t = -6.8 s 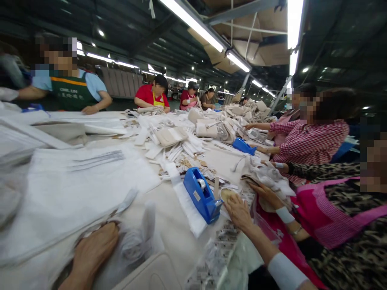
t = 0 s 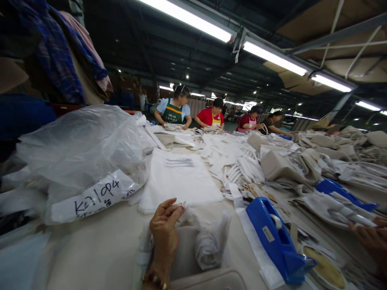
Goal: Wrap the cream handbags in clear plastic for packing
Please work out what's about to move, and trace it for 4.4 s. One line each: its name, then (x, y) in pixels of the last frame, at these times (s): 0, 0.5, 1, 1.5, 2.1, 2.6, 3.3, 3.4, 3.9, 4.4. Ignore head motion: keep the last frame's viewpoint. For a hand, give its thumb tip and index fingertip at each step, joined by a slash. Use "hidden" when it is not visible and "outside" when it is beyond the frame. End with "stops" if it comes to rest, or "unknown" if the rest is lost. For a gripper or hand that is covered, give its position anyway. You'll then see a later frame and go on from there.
cream handbag: (197, 280) (197, 280) (197, 280) outside outside outside hidden hidden outside outside
translucent white wrapping strip: (185, 213) (162, 203) (174, 207) (181, 212) (201, 251) outside outside outside outside outside
left hand: (180, 207)/(173, 200) (162, 202)/(148, 197) (168, 205)/(156, 200) (174, 205)/(163, 199) (184, 263)/(186, 244) outside outside outside outside outside

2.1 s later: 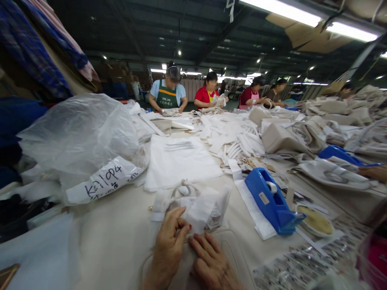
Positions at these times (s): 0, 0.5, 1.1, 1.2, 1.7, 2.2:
cream handbag: (195, 259) outside outside outside outside outside
translucent white wrapping strip: (198, 214) (209, 252) (200, 283) (195, 287) outside outside
left hand: (184, 224)/(185, 210) (191, 252)/(193, 259) outside/(202, 284) outside/(202, 287) outside outside
right hand: (193, 264)/(197, 268) (204, 273)/(191, 267) (214, 283)/(200, 289) (216, 289)/outside outside/(294, 286) (338, 211)/(334, 222)

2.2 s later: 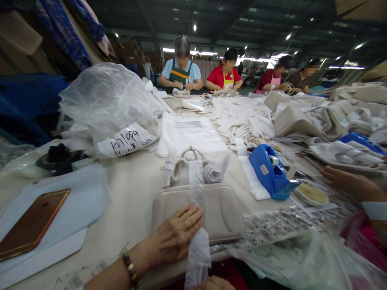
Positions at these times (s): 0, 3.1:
cream handbag: (197, 216) (193, 177)
translucent white wrapping strip: (197, 234) (199, 186)
right hand: (334, 175)/(327, 184) (199, 186)/(200, 197)

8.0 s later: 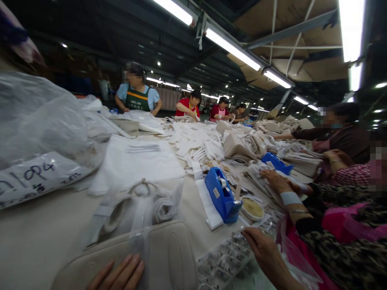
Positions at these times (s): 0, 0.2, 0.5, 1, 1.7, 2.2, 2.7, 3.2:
cream handbag: hidden (141, 276) (134, 281) (123, 284) (121, 289) outside (125, 289) (128, 286)
translucent white wrapping strip: hidden (146, 240) (142, 244) (135, 240) (130, 252) (131, 259) (136, 254) (139, 251)
piece of clear tape: hidden hidden hidden (137, 263) (128, 277) (131, 287) (149, 266) (140, 265)
right hand: (245, 232)/(244, 237) (230, 254)/(231, 268) (149, 271)/(153, 280) (141, 264)/(148, 266) (130, 289)/(128, 287) (132, 288)/outside (173, 257)/(168, 276) (155, 259)/(159, 269)

